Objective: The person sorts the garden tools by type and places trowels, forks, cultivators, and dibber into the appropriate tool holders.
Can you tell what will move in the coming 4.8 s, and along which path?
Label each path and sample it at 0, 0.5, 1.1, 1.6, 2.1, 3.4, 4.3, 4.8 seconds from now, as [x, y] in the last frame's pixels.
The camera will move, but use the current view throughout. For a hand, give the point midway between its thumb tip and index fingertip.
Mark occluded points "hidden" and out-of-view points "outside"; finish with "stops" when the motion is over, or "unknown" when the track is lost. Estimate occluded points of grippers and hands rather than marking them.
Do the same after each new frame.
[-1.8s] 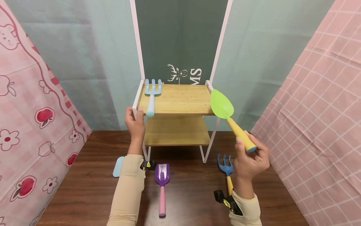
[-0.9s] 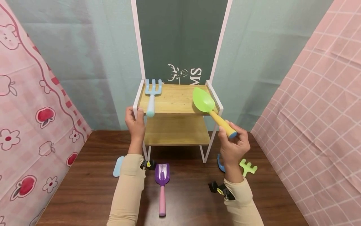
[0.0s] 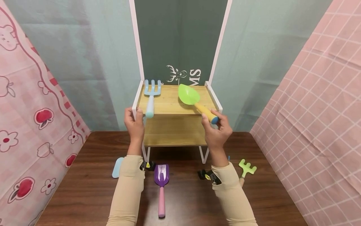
green trowel with yellow handle: [196, 104] [190, 101] [185, 94] [183, 93] [180, 96] [176, 96] stops
right hand: [212, 113] [204, 107] [196, 96] [191, 93] [186, 98] [180, 114] [192, 143] [204, 151]

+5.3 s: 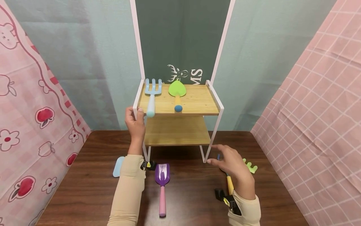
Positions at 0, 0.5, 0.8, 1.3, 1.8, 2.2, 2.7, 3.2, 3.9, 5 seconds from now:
right hand: [214, 155] [221, 161] [223, 166] [224, 174] [226, 179] [228, 187] [230, 190] [237, 188] [241, 192] [238, 196]

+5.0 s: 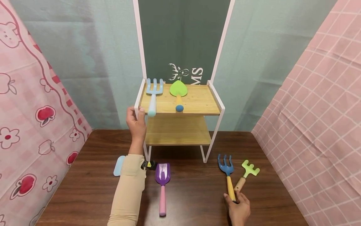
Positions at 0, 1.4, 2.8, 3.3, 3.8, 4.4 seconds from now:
blue fork with yellow handle: [228, 176] [229, 177] [234, 172] [237, 166] [237, 160] [239, 148]
right hand: [238, 197] [240, 198] [246, 189] [252, 186] [252, 179] [257, 171]

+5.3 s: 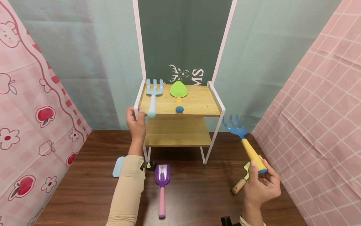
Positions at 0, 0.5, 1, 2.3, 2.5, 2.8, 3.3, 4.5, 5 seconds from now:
blue fork with yellow handle: [244, 141] [248, 131] [244, 119] [218, 102] [215, 102] [212, 100] [210, 99] [204, 98] [204, 98]
right hand: [265, 164] [268, 156] [263, 143] [234, 118] [230, 117] [227, 115] [223, 111] [210, 108] [210, 108]

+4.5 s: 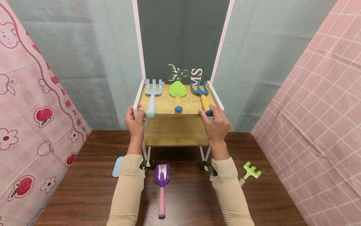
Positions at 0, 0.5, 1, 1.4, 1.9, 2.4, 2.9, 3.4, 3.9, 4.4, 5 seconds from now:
right hand: [209, 107] [209, 107] [213, 118] [221, 127] [218, 148] [218, 159] [221, 169] [224, 179] [229, 188] [235, 189] [249, 184]

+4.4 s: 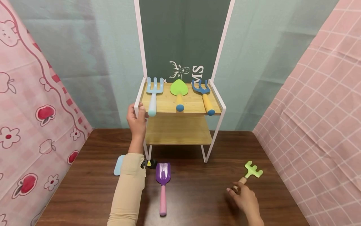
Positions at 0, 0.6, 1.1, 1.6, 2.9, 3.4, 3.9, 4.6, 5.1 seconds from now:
green rake with wooden handle: [247, 176] [247, 176] [247, 176] [248, 178] [249, 178] [249, 179] [251, 179] [253, 178] [254, 174]
right hand: [236, 189] [251, 183] [250, 186] [246, 187] [244, 189] [246, 192] [258, 192] [265, 192] [263, 188]

